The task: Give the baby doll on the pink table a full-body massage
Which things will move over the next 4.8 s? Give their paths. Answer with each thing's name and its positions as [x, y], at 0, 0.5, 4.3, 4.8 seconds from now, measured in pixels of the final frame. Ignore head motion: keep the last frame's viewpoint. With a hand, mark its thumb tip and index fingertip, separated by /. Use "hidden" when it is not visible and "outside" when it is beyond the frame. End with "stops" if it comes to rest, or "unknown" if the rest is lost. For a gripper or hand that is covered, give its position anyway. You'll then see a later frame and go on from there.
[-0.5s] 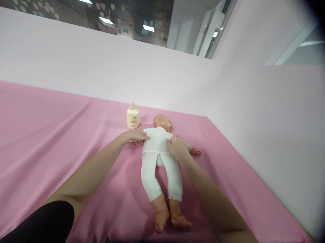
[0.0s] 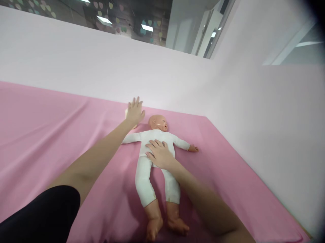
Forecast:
left hand: [146, 111]/[145, 103] [166, 123]/[165, 117] [157, 121]/[161, 116] unknown
right hand: [146, 153]/[145, 146] [153, 142]/[151, 140] [163, 120]/[162, 115] unknown

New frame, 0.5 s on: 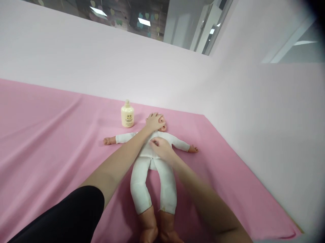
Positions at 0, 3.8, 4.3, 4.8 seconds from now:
left hand: [163, 123]/[162, 116] [154, 120]/[158, 115] unknown
right hand: [150, 142]/[148, 141] [161, 120]/[159, 114] unknown

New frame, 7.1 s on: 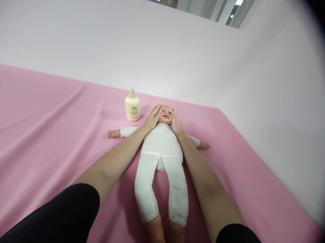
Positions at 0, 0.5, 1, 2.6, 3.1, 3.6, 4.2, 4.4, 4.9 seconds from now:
left hand: [162, 111]/[162, 104] [161, 111]/[161, 105] [158, 109]/[161, 105] [161, 111]/[163, 104] [161, 111]/[160, 105] [163, 112]/[161, 105] [161, 111]/[163, 104] [161, 111]/[164, 105] [168, 121]/[163, 104]

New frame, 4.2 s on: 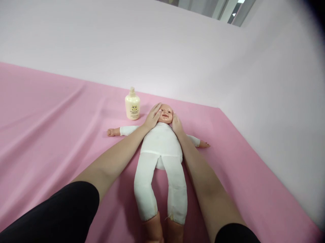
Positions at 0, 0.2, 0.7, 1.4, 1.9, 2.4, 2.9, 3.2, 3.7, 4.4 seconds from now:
left hand: [161, 110]/[163, 103] [161, 110]/[164, 104] [168, 120]/[163, 103] [167, 118]/[163, 103] [166, 116]/[163, 103] [165, 115]/[162, 103] [167, 118]/[162, 103] [167, 122]/[162, 103] [164, 123]/[160, 103] [161, 121]/[161, 103]
right hand: [172, 112]/[171, 109] [165, 115]/[172, 107] [172, 113]/[173, 107] [165, 116]/[173, 107] [165, 117]/[173, 107] [165, 117]/[173, 107] [163, 124]/[173, 107] [166, 124]/[172, 108] stops

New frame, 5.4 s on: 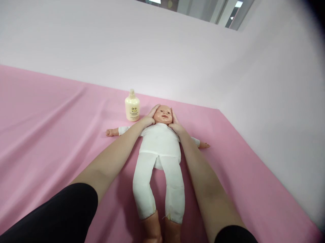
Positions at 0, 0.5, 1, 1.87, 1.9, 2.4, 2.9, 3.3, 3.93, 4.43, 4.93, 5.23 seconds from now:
right hand: [166, 126]/[172, 108] [162, 126]/[173, 109] [162, 125]/[173, 109] [162, 125]/[174, 109] [162, 125]/[174, 109] [162, 124]/[173, 109] [162, 124]/[173, 109] [162, 125]/[174, 109] [166, 124]/[173, 110] [163, 121]/[173, 109] [165, 118]/[173, 108] [166, 118]/[172, 108]

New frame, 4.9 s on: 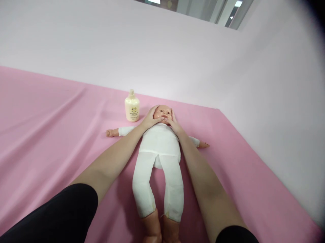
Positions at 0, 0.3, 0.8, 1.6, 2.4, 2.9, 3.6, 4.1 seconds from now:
left hand: [164, 118]/[159, 105] [163, 118]/[159, 106] [162, 115]/[163, 107] [141, 92]/[143, 91] [168, 137]/[172, 130] [164, 147]/[170, 140] [164, 148]/[170, 149] [159, 137]/[165, 131]
right hand: [164, 118]/[172, 108] [165, 118]/[172, 108] [169, 114]/[168, 107] [148, 126]/[144, 116] [149, 161]/[140, 155] [162, 161]/[167, 142] [161, 135]/[157, 129] [164, 147]/[171, 136]

